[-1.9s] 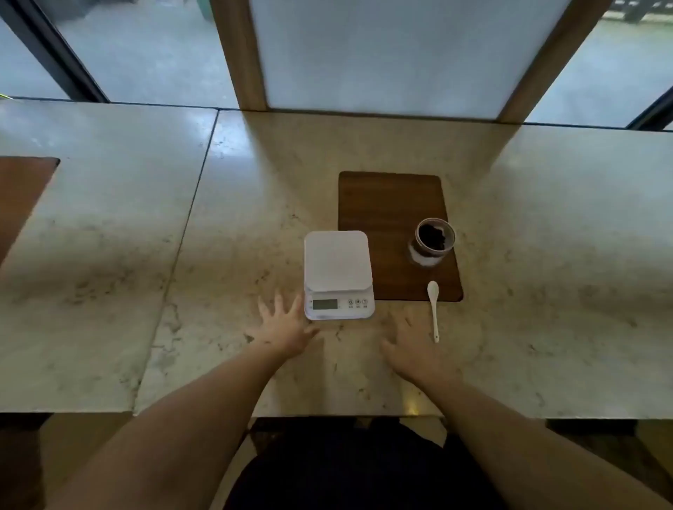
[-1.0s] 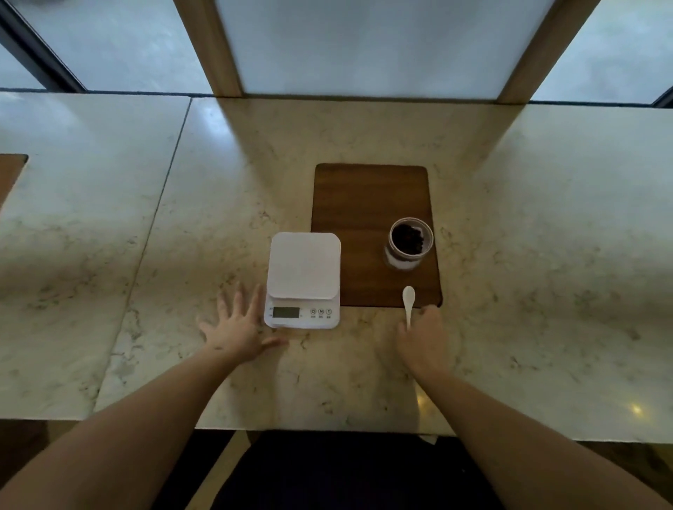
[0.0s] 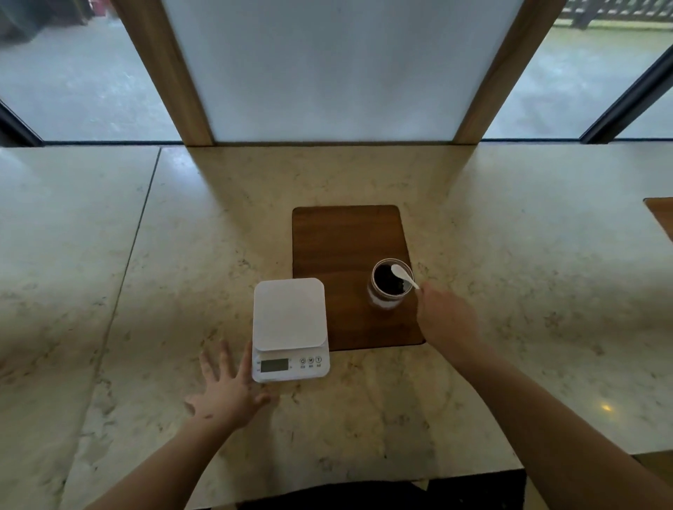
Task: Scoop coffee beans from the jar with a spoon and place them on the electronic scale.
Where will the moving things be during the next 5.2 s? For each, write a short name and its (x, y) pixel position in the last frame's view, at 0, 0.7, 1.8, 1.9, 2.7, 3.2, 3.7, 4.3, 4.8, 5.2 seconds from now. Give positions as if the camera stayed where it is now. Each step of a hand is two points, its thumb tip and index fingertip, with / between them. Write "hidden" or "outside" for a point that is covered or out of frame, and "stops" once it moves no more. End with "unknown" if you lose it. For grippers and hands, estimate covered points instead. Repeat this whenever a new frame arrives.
white plastic spoon: (408, 279) (409, 278) (400, 287) (399, 287) (402, 286) (402, 280) (332, 301) (308, 307) (283, 298) (275, 312)
spoonful of coffee beans: hidden hidden hidden hidden (387, 276) (385, 269) (319, 291) (292, 306) stops
right hand: (427, 292)/(426, 304) (430, 297)/(425, 300) (415, 295)/(407, 304) (416, 294)/(405, 304) (423, 297)/(412, 308) (421, 290)/(410, 301) (354, 308)/(344, 322) (334, 316)/(326, 327) (305, 303)/(299, 300) (300, 327)/(292, 308)

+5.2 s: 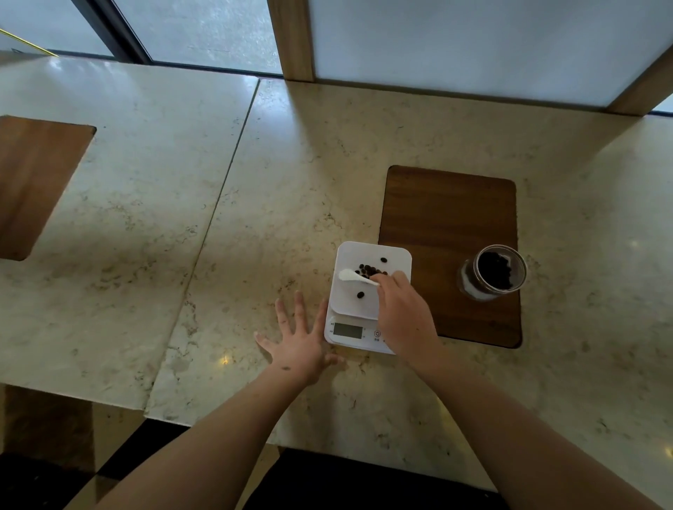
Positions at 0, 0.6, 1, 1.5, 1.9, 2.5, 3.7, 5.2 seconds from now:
white plastic spoon: (360, 279) (374, 304) (493, 258) (522, 276) (506, 286) stops
right hand: (383, 299)/(377, 277) (398, 313)/(391, 312) (523, 276)/(507, 285) (552, 292)/(546, 296) (524, 291)/(519, 304) (523, 289)/(507, 301) (521, 291)/(501, 304) (520, 296)/(502, 302)

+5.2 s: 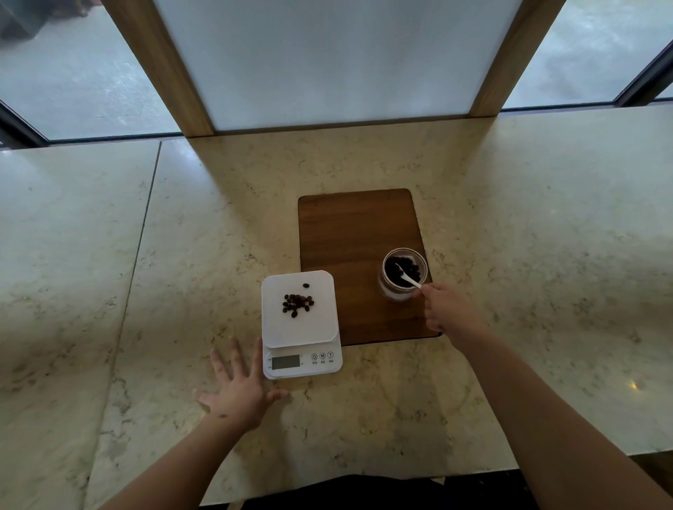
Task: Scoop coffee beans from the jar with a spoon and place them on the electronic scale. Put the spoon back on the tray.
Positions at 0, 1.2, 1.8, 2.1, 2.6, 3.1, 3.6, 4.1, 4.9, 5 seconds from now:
white plastic spoon: (410, 280) (412, 281) (412, 275) (381, 276) (333, 305) (323, 302) (326, 296) (373, 346) (326, 364) (361, 330)
spoonful of coffee beans: hidden (398, 269) (398, 262) (369, 264) (322, 297) (311, 296) stops
right hand: (426, 288)/(412, 298) (431, 294)/(416, 301) (430, 287)/(416, 296) (406, 288)/(391, 298) (357, 311)/(345, 325) (347, 306)/(338, 321) (346, 307)/(352, 320) (387, 369)/(380, 384) (356, 368)/(351, 379) (379, 353)/(374, 367)

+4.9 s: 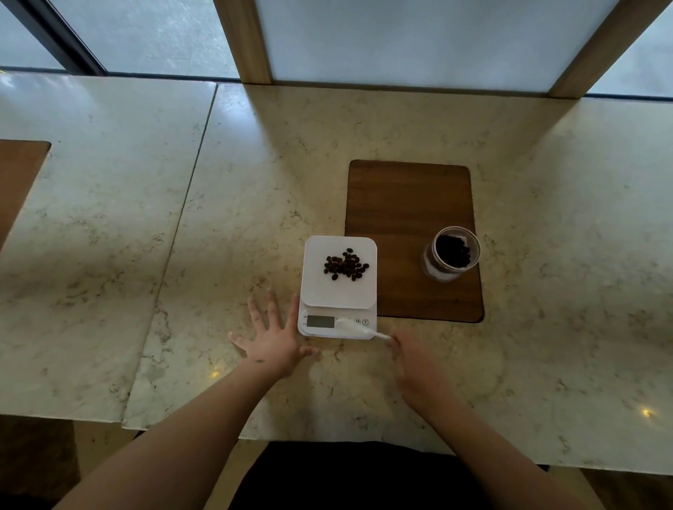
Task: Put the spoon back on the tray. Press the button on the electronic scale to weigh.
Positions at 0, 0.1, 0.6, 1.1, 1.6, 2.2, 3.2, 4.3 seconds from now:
white plastic spoon: (364, 330) (403, 303) (449, 314) (454, 322) stops
right hand: (391, 339)/(385, 349) (417, 328)/(409, 342) (446, 334)/(437, 345) (453, 342)/(452, 351) (447, 344)/(451, 351) (377, 362)/(362, 313) (369, 359)/(350, 312) (362, 362)/(353, 311)

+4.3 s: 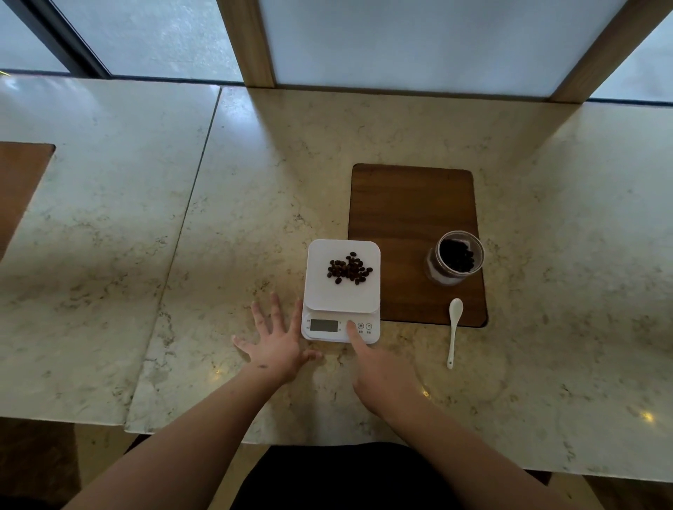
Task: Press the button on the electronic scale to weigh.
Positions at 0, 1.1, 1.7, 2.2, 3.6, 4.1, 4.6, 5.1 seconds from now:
right hand: (366, 366)/(357, 315) (379, 360)/(374, 315) (379, 357)/(372, 314) (395, 391)/(393, 346) (377, 327)/(372, 291) (380, 337)/(387, 295) (398, 358)/(402, 333) (390, 346)/(394, 308)

